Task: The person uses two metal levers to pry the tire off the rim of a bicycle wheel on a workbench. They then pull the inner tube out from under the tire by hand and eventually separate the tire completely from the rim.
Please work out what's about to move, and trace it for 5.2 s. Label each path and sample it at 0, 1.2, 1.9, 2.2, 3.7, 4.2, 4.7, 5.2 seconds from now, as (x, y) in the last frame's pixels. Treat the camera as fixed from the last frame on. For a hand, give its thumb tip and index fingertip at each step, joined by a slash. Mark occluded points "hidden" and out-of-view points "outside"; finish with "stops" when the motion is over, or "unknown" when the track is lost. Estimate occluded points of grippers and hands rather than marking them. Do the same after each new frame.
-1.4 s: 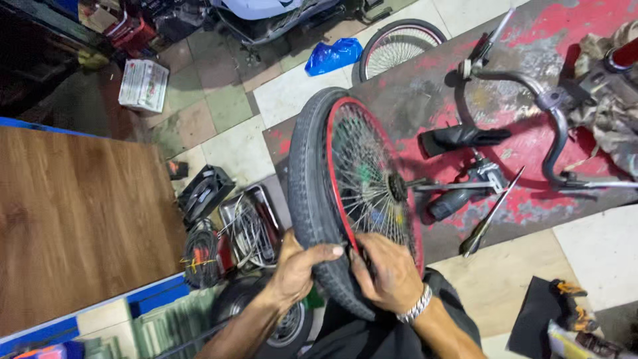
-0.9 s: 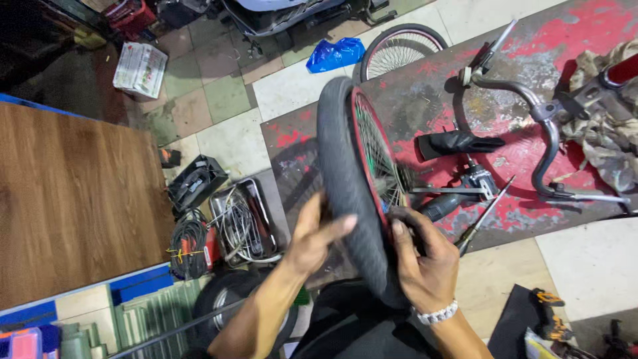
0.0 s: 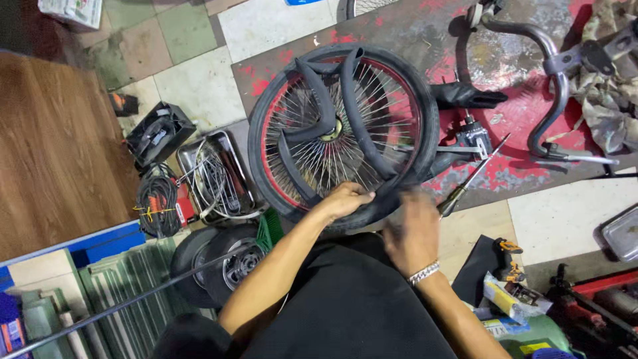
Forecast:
red spoked bicycle wheel rim: (337, 130) (327, 139) (334, 139) (341, 135) (337, 134) (358, 122) (375, 131) (373, 132)
black bicycle tire: (342, 135) (332, 142) (342, 146) (348, 142) (345, 142) (341, 100) (346, 132) (345, 135)
black rubber inner tube: (339, 125) (328, 134) (351, 126) (363, 120) (452, 117) (490, 92) (499, 112) (499, 112)
left hand: (374, 197)/(368, 198) (352, 196)/(349, 192) (369, 210)/(363, 194) (379, 212)/(374, 195) (389, 211)/(389, 187) (316, 144)/(287, 111) (328, 149)/(302, 136) (312, 143)/(311, 125)
right hand: (383, 226)/(401, 196) (388, 223)/(384, 201) (389, 228)/(383, 201) (409, 161)/(424, 155) (416, 185)/(432, 167) (441, 108)/(443, 97) (331, 140)/(333, 122) (340, 153)/(330, 136)

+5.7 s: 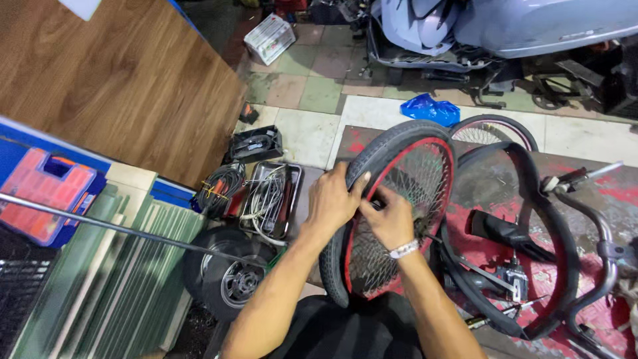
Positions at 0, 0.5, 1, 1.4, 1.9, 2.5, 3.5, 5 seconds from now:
red spoked bicycle wheel rim: (401, 209) (401, 222) (407, 224) (401, 225) (418, 233) (463, 222) (444, 228) (388, 184)
black bicycle tire: (379, 199) (383, 209) (389, 207) (377, 207) (371, 224) (434, 211) (357, 203) (368, 185)
left hand: (368, 176)/(345, 173) (350, 185)/(333, 172) (357, 182)/(341, 173) (405, 149)/(378, 135) (374, 158)/(353, 156) (384, 305)/(368, 265) (310, 244)/(303, 241) (380, 221)/(372, 205)
right hand: (361, 204)/(367, 192) (349, 220)/(356, 204) (362, 227)/(366, 213) (360, 239)/(369, 223) (391, 259)/(396, 242) (463, 215)/(456, 223) (505, 247)/(488, 235) (395, 188)/(395, 178)

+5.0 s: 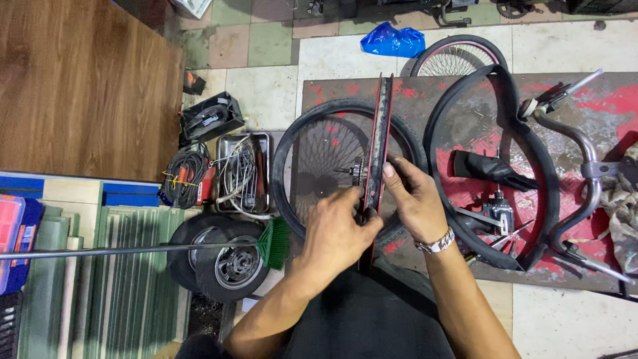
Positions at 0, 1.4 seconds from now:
left hand: (377, 214)/(364, 196) (346, 211)/(335, 195)
right hand: (385, 170)/(382, 155) (355, 201)/(372, 154)

